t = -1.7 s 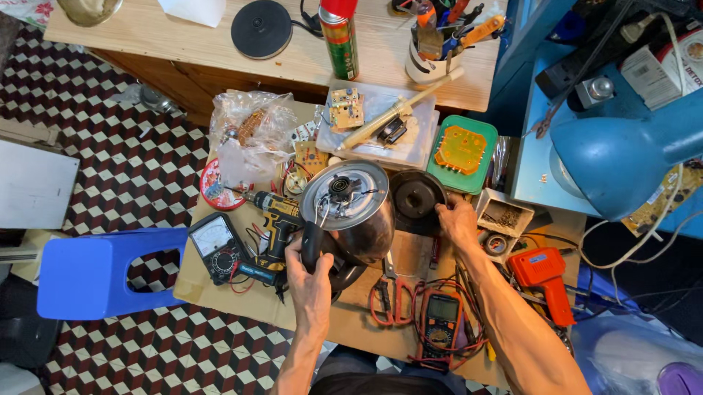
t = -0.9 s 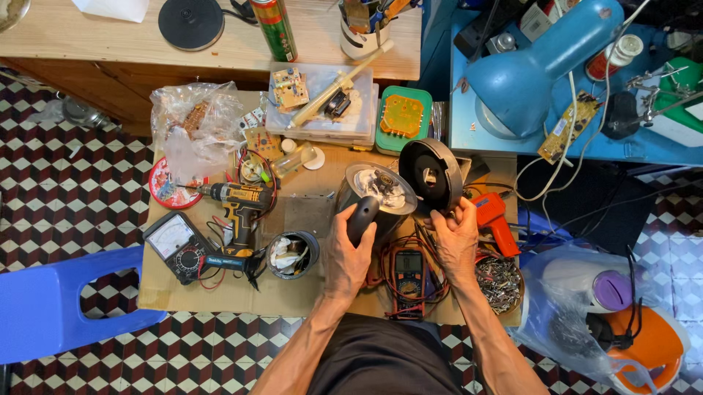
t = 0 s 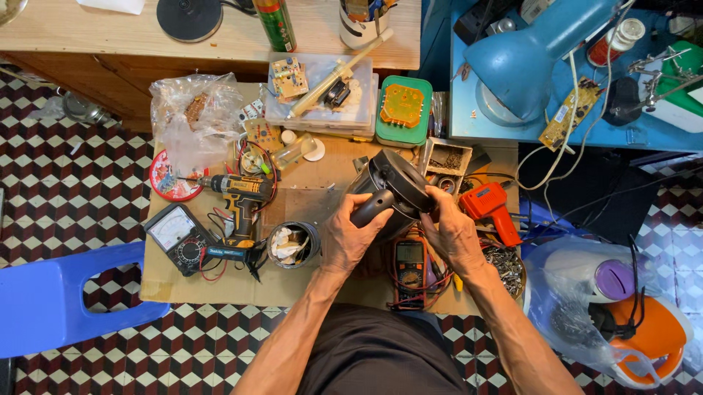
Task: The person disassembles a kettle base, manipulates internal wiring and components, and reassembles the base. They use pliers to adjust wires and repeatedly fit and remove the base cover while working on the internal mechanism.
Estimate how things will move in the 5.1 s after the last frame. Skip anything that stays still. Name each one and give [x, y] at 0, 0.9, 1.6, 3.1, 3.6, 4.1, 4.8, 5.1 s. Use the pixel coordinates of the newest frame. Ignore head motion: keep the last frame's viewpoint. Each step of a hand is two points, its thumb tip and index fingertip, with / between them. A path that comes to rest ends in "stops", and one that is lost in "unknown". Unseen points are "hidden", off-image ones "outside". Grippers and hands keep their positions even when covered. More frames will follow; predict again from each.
round black kettle bottom cover: [402, 182] [399, 187] [398, 187] [399, 214] [388, 225] [381, 237] stops
left hand: [388, 213]/[370, 200] [374, 210]/[362, 181] [350, 195]/[347, 199] [374, 220]/[355, 201] [369, 213]/[357, 191] [367, 225]/[352, 202] stops
right hand: [425, 214]/[432, 188] [415, 234]/[412, 200] [407, 230]/[413, 204] [422, 217]/[434, 208] [412, 211]/[416, 195] [403, 234]/[414, 211] [406, 229]/[415, 209] [406, 229]/[415, 210]

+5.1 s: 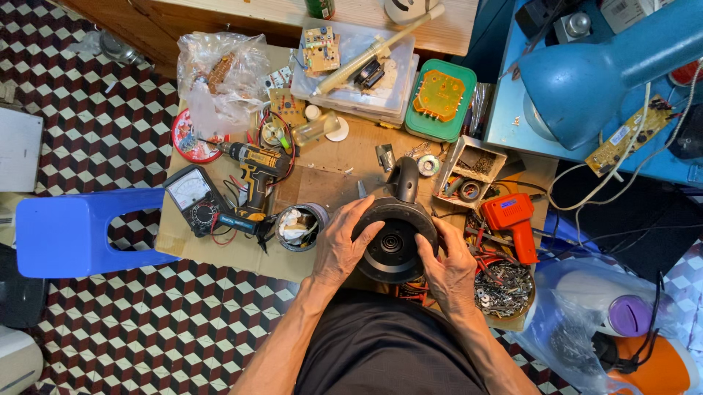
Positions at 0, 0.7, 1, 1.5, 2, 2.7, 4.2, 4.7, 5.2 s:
steel electric kettle with black handle: [394, 215] [395, 210] [400, 200] [402, 199] [401, 204] [401, 205] [387, 208] stops
round black kettle bottom cover: [392, 239] [392, 230] [400, 212] [401, 208] [401, 213] [404, 208] [387, 215] [392, 217] [393, 210]
left hand: [380, 226]/[369, 197] [380, 212]/[368, 187] [386, 192]/[372, 170] [388, 186]/[373, 166] [387, 191]/[375, 172] [386, 188]/[373, 167] [375, 195]/[359, 177] stops
right hand: [419, 238]/[433, 219] [419, 226]/[432, 205] [426, 204]/[437, 186] [427, 194]/[435, 183] [423, 196]/[433, 185] [426, 189]/[436, 179] [391, 188]/[415, 153] [525, 139]/[531, 136] [513, 136]/[515, 141]

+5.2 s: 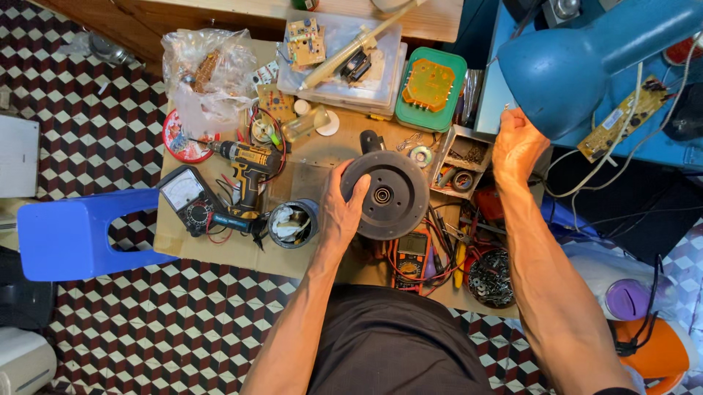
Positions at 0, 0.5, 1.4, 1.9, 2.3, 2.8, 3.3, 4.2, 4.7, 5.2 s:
steel electric kettle with black handle: [380, 191] [383, 190] [377, 192] [385, 191] [386, 191] [385, 196] [382, 197] [375, 217] [372, 227] [370, 225]
round black kettle bottom cover: [383, 195] [386, 194] [380, 195] [387, 195] [389, 195] [388, 200] [385, 201] [383, 236] [385, 247] [381, 244]
small metal screw: [507, 108] [408, 202] hidden hidden hidden hidden hidden hidden hidden hidden
left hand: [367, 178]/[351, 162] [372, 177]/[355, 161] [365, 177]/[346, 167] [375, 174]/[355, 167] [374, 175]/[353, 172] [371, 180]/[351, 180] [368, 183]/[347, 183] [370, 220]/[351, 201] [374, 235]/[354, 211] [372, 231]/[355, 207]
right hand: [507, 112]/[509, 118] [411, 207]/[414, 204] [427, 171]/[421, 172] [432, 172]/[423, 172] [431, 169]/[424, 173] [429, 169]/[425, 173] [425, 169]/[423, 174] [428, 216]/[429, 215] [431, 225]/[432, 225] [430, 225]/[430, 226]

